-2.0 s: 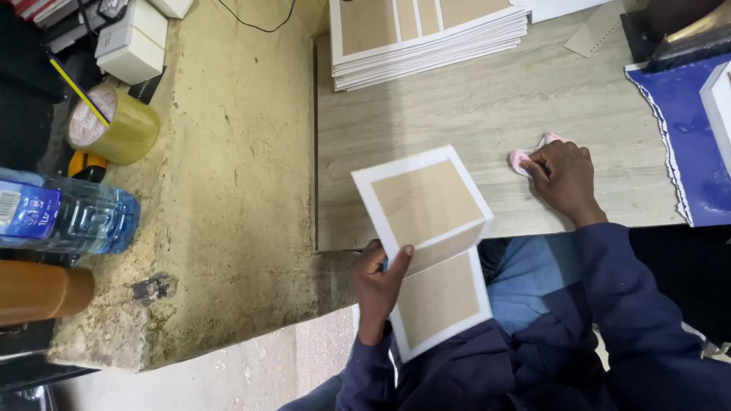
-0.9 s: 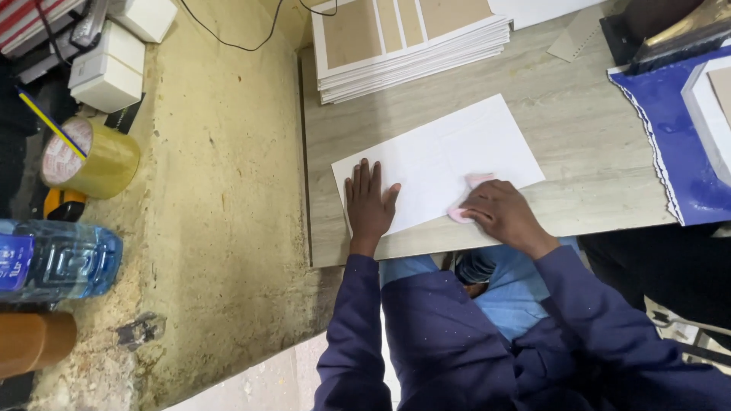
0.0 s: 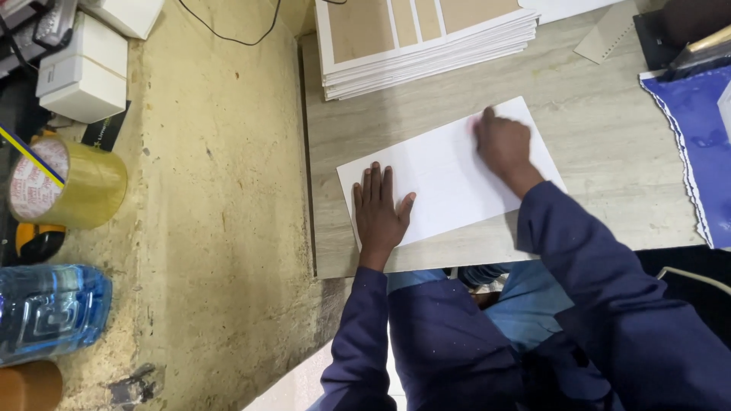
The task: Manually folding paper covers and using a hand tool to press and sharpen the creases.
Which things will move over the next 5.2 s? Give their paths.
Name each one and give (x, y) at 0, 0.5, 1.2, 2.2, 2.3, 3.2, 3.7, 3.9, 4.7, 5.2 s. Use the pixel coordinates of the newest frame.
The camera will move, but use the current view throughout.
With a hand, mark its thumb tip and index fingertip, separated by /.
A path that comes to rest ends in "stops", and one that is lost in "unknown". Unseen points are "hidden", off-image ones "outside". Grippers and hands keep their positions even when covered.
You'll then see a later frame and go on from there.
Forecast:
small pink cloth: (476, 128) (453, 145) (504, 118) (492, 136) (464, 120) (438, 122) (456, 194) (430, 132) (424, 125) (447, 200)
right hand: (479, 125)/(490, 120) (457, 142)/(466, 138) (506, 114)/(521, 109) (496, 135)/(507, 131) (467, 117)/(475, 114) (443, 124)/(444, 124) (468, 197)/(468, 199) (435, 131)/(438, 134) (428, 125)/(429, 125) (456, 202)/(457, 204)

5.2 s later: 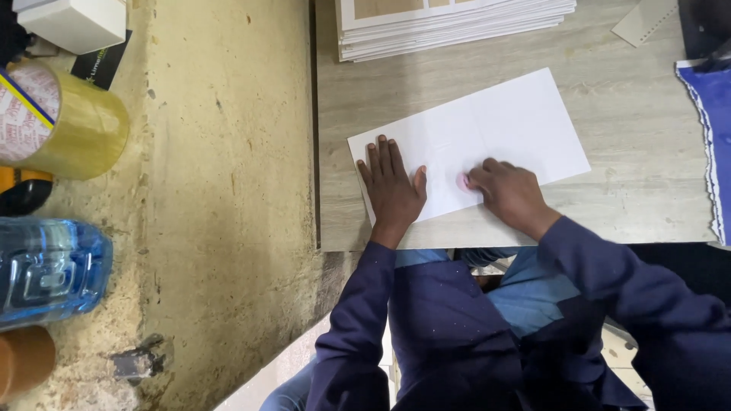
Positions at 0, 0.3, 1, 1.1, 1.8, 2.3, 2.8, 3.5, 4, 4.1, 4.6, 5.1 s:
small pink cloth: (465, 180) (436, 99) (431, 116) (426, 109) (423, 103) (434, 181) (424, 171) (406, 128) (552, 95) (552, 83) (511, 160) (508, 154)
left hand: (424, 167)/(393, 143) (421, 168)/(395, 142) (415, 170)/(394, 142) (413, 169)/(391, 142) (409, 169)/(393, 142) (405, 167)/(393, 141) (393, 164)/(379, 141) (385, 164)/(388, 149) (401, 167)/(380, 144) stops
right hand: (475, 184)/(475, 186) (442, 99)/(443, 102) (439, 117)/(439, 121) (435, 108)/(435, 113) (429, 103)/(430, 106) (447, 186)/(441, 186) (431, 174)/(430, 173) (405, 130)/(409, 130) (556, 96)/(567, 100) (561, 85)/(566, 87) (518, 163)/(524, 168) (515, 157)/(523, 162)

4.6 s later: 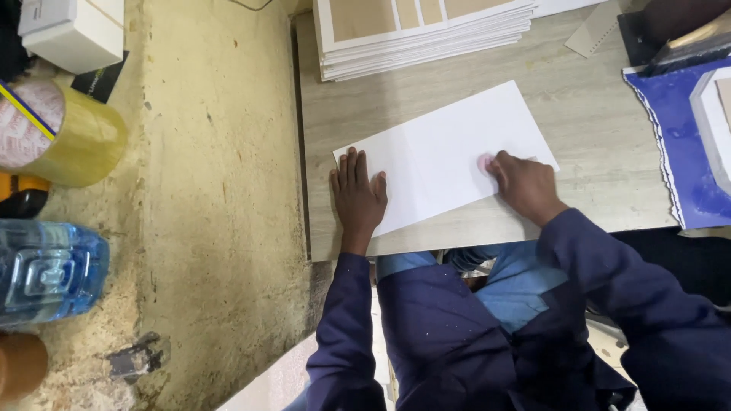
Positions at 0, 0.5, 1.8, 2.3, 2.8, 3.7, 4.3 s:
small pink cloth: (487, 163) (484, 158) (374, 227) (370, 208) (417, 131) (474, 118) (501, 96)
left hand: (383, 175)/(362, 154) (384, 175)/(363, 154) (356, 171)/(353, 157) (354, 170)/(349, 159) (435, 202)/(423, 174) (382, 178)/(363, 157) (374, 179)/(364, 157)
right hand: (493, 165)/(499, 170) (490, 159)/(498, 164) (377, 229)/(378, 227) (376, 213)/(374, 210) (417, 139)/(426, 129) (474, 124)/(479, 115) (506, 96)/(512, 93)

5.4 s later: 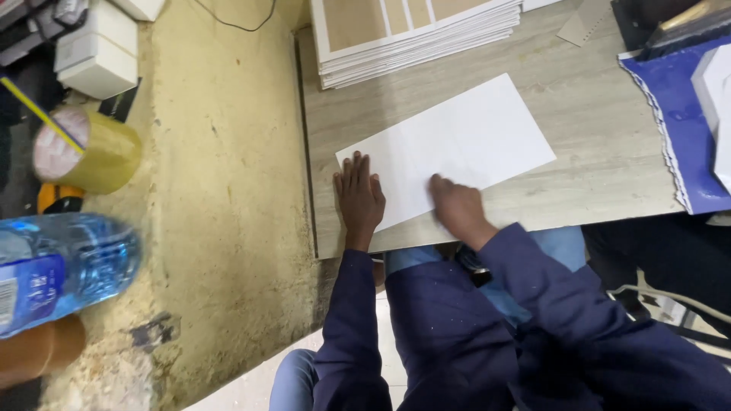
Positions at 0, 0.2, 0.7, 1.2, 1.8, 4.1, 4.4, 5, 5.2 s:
white paper-wrapped cardboard cover: (447, 153) (448, 155) (455, 180) (539, 70) outside (418, 8) stops
white paper-wrapped cardboard cover: hidden hidden hidden hidden hidden hidden hidden outside (459, 87)
small pink cloth: (432, 186) (399, 212) (335, 202) (337, 211) (345, 212) (348, 217) (342, 217) (379, 177) (451, 93)
left hand: (375, 177)/(367, 158) (400, 200)/(388, 177) (331, 199)/(326, 189) (334, 209)/(333, 203) (342, 206)/(338, 202) (345, 213)/(336, 210) (336, 213)/(331, 209) (404, 185)/(348, 160) (409, 202)/(378, 162)
right hand: (440, 200)/(438, 189) (393, 200)/(393, 191) (417, 285)/(407, 221) (630, 86)/(618, 91) (474, 7)/(459, 3) unknown

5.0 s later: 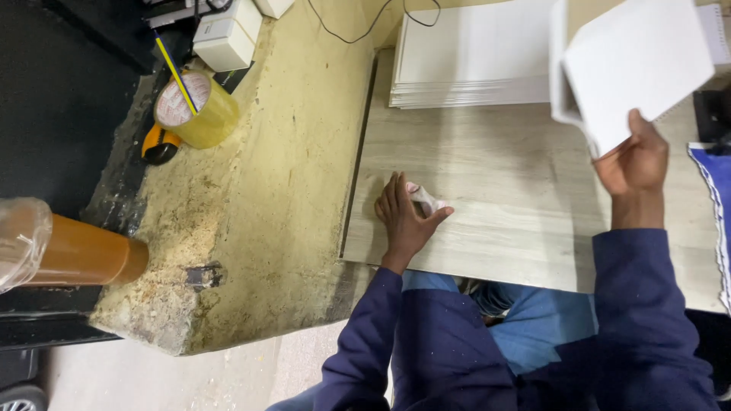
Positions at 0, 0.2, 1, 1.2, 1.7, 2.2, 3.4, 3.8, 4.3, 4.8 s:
white paper-wrapped cardboard cover: (634, 71) (532, 132) (389, 244) (424, 218) (479, 226) (493, 227) (501, 246) (494, 234) (493, 222) (492, 223)
small pink cloth: (424, 199) (515, 132) stops
left hand: (451, 211)/(402, 175) (455, 227)/(433, 183) (352, 274)/(345, 268) (397, 256)/(378, 248) (448, 260)/(450, 237) (469, 260)/(483, 259) (393, 190)/(388, 185) (403, 188)/(401, 178) (402, 177)/(407, 172) (462, 176)/(455, 170)
right hand: (631, 112)/(623, 76) (565, 194)/(550, 165) (462, 205)/(466, 172) (449, 293)/(448, 254) (500, 278)/(480, 251) (525, 280)/(502, 250) (619, 192)/(626, 219) (583, 186)/(580, 192) (526, 172)/(522, 159) (479, 196)/(489, 168)

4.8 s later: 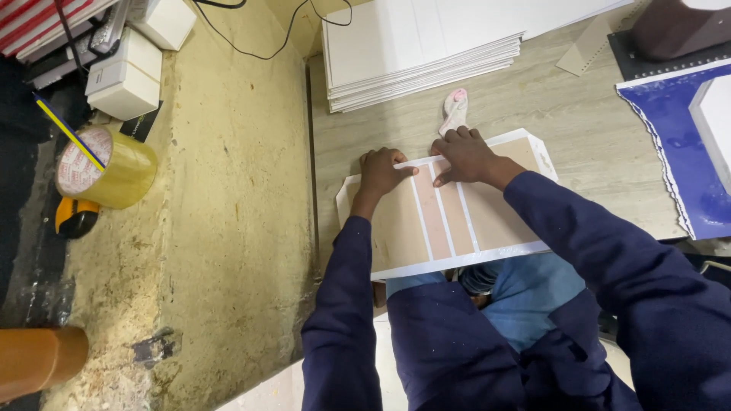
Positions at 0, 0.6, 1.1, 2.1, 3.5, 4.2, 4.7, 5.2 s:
white paper-wrapped cardboard cover: (453, 208) (453, 208) (454, 209) (450, 211) (452, 211) (452, 212) (453, 214) (456, 264)
small pink cloth: (455, 111) (455, 111) (455, 111) (455, 111) (517, 126) (380, 139) (423, 99) (455, 105)
left hand: (413, 169)/(406, 165) (427, 190)/(427, 179) (439, 187)/(439, 166) (411, 187)/(419, 175) (387, 188)/(382, 175) (391, 190)/(391, 197) (422, 275)/(407, 305) (379, 257)/(366, 254)
right hand: (435, 184)/(437, 155) (437, 184)/(441, 178) (442, 180)/(437, 167) (453, 178)/(483, 152) (510, 143)/(512, 142) (370, 164)/(376, 162) (449, 126)/(431, 108) (454, 180)/(451, 170)

